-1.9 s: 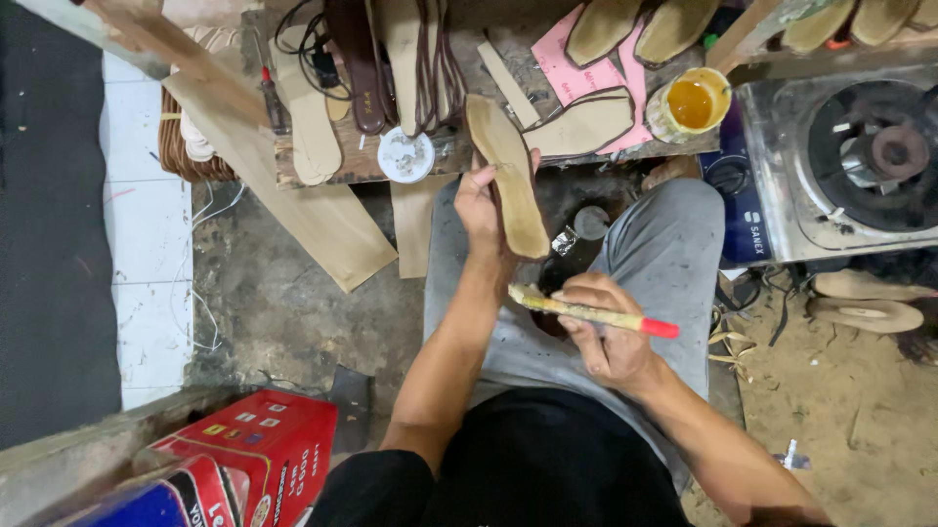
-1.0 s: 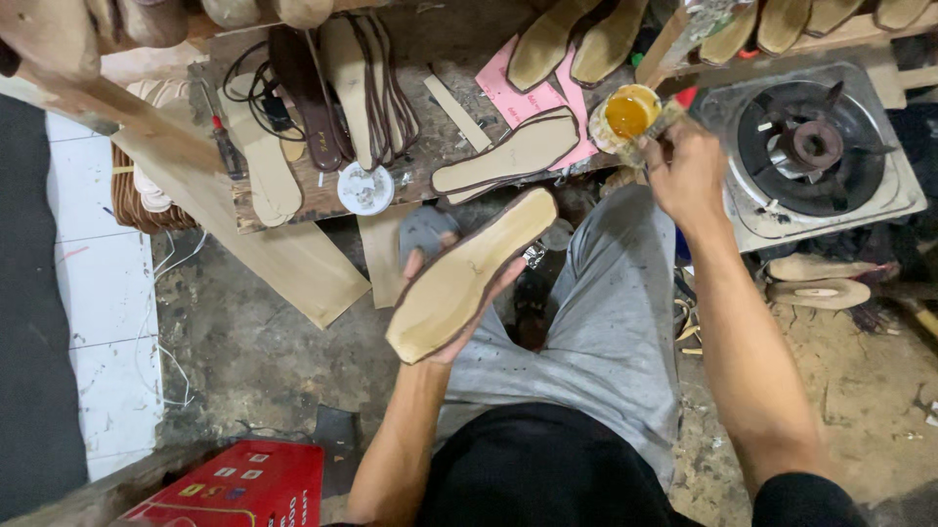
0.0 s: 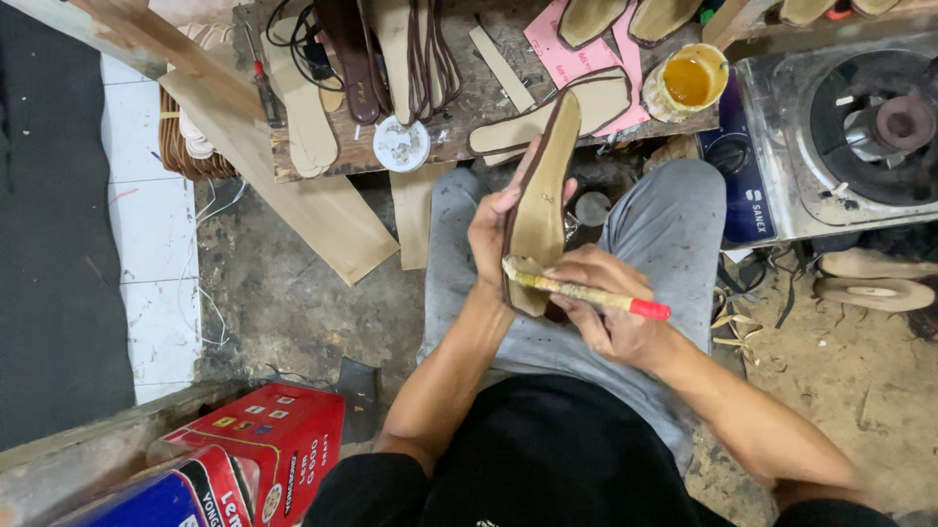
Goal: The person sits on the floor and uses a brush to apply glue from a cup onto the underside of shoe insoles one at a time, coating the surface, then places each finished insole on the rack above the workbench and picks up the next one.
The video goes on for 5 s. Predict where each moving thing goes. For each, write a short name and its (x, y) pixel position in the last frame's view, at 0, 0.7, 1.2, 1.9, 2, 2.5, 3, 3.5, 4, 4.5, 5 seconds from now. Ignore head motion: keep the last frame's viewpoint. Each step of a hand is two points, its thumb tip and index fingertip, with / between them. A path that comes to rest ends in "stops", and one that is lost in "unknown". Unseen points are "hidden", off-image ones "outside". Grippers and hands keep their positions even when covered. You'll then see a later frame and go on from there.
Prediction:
glue brush with red-tipped handle: (586, 293) (588, 304) (702, 242) (697, 246) (683, 241) (676, 233) stops
tan insole with brown edge: (539, 202) (516, 184) (490, 70) outside (526, 2) stops
stack of cream insoles with brown edges: (413, 56) (413, 56) (413, 56) (413, 56) (413, 56) (413, 56) (415, 41) (413, 42) (412, 43) (415, 47) (422, 30)
dark brown insoles: (350, 57) (350, 57) (350, 57) (350, 57) (350, 57) (344, 18) (340, 9) (341, 9) (341, 12) outside hidden
left hand: (509, 190)/(541, 140) (479, 173)/(524, 139) (460, 54)/(478, 19) outside (498, 22)/outside (370, 45)/(355, 22) (370, 47)/(333, 27) (360, 46)/(318, 24) (367, 52)/(335, 43) (361, 23)/outside (452, 76)/(425, 2)
right hand: (557, 296)/(551, 276) (569, 302)/(565, 287) (668, 244)/(663, 232) (677, 246)/(672, 237) (665, 243)/(658, 235) (658, 237)/(655, 227) stops

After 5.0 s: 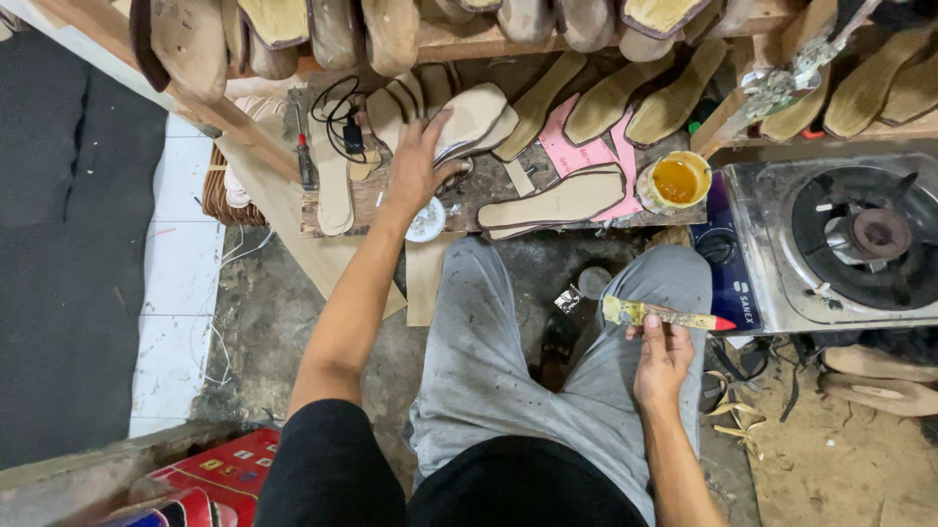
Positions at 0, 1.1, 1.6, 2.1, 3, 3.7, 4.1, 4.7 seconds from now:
tan insole with brown edge: (554, 201) (554, 201) (554, 201) (554, 201) (554, 201) (554, 201) (554, 201) (560, 183)
stack of cream insoles with brown edges: (444, 123) (407, 113) (413, 108) (412, 105) (371, 113) (326, 148) (331, 159) (331, 159)
left hand: (466, 163)/(447, 104) (461, 146)/(420, 85) (471, 144)/(443, 92) (463, 138)/(455, 112) (398, 162)/(402, 133) (387, 186)/(359, 143) (463, 206)/(459, 180) (553, 239)/(535, 213)

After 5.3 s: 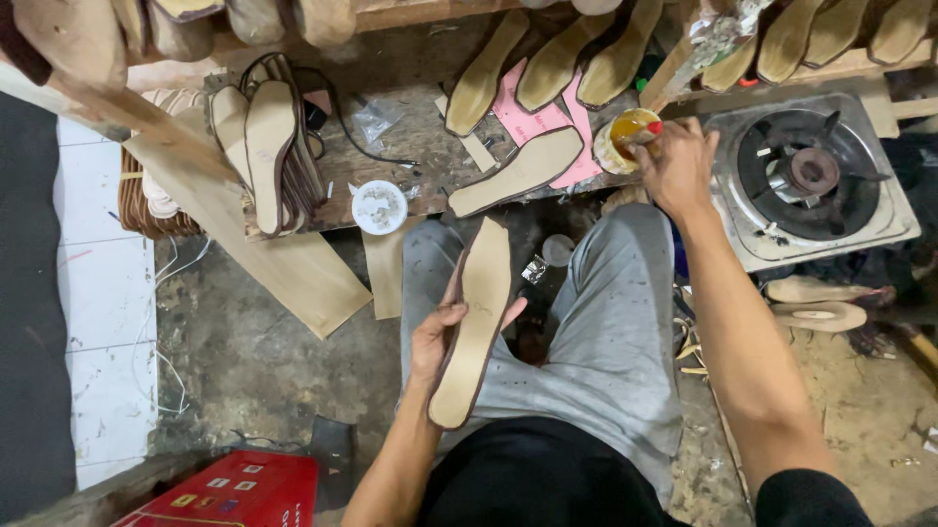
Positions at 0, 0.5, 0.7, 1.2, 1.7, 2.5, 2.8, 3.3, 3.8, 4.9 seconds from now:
glue brush with red-tipped handle: (639, 135) (674, 165) (651, 182) (572, 278) (540, 371) (704, 159) (632, 135) (657, 174) (561, 280) (539, 325)
tan insole with brown edge: (473, 319) (509, 299) (526, 303) (519, 268) (491, 260) (471, 225) (430, 259) (506, 271) (531, 250) (456, 202)
left hand: (461, 313)/(476, 247) (493, 269)/(506, 225) (515, 272)/(534, 222) (476, 230)/(523, 201) (472, 234)/(467, 194) (437, 214)/(483, 206) (363, 247)/(424, 197) (471, 261)/(509, 213) (461, 233)/(528, 209) (424, 206)/(433, 168)
right hand: (638, 154)/(651, 141) (647, 179)/(646, 180) (623, 200)/(621, 187) (552, 292)/(545, 280) (533, 383)/(525, 363) (672, 164)/(671, 160) (640, 149)/(646, 147) (629, 185)/(628, 176) (536, 293)/(529, 278) (521, 324)/(521, 307)

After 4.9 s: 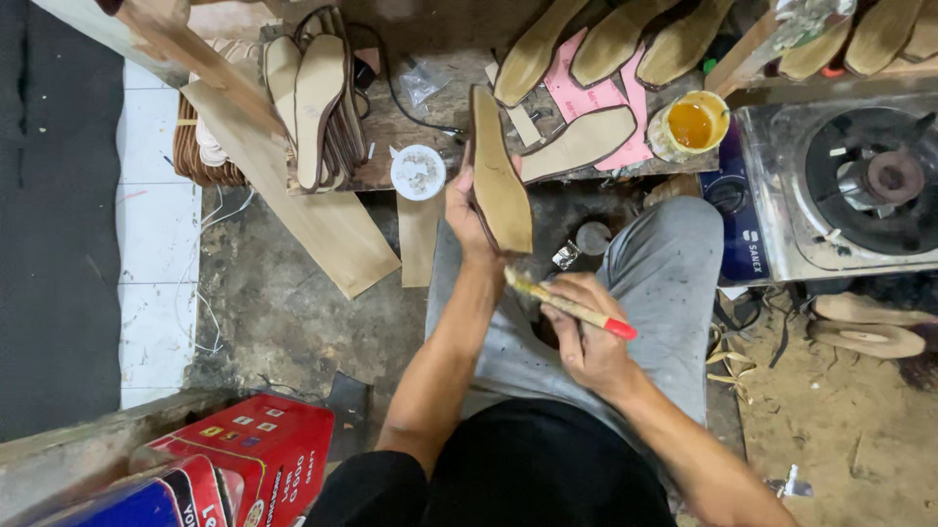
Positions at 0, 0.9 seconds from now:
glue brush with red-tipped handle: (569, 305) (666, 265)
tan insole with brown edge: (497, 173) (480, 36)
left hand: (463, 173)/(477, 135) (443, 80)/(423, 64)
right hand: (550, 302)/(552, 285) (649, 266)/(644, 259)

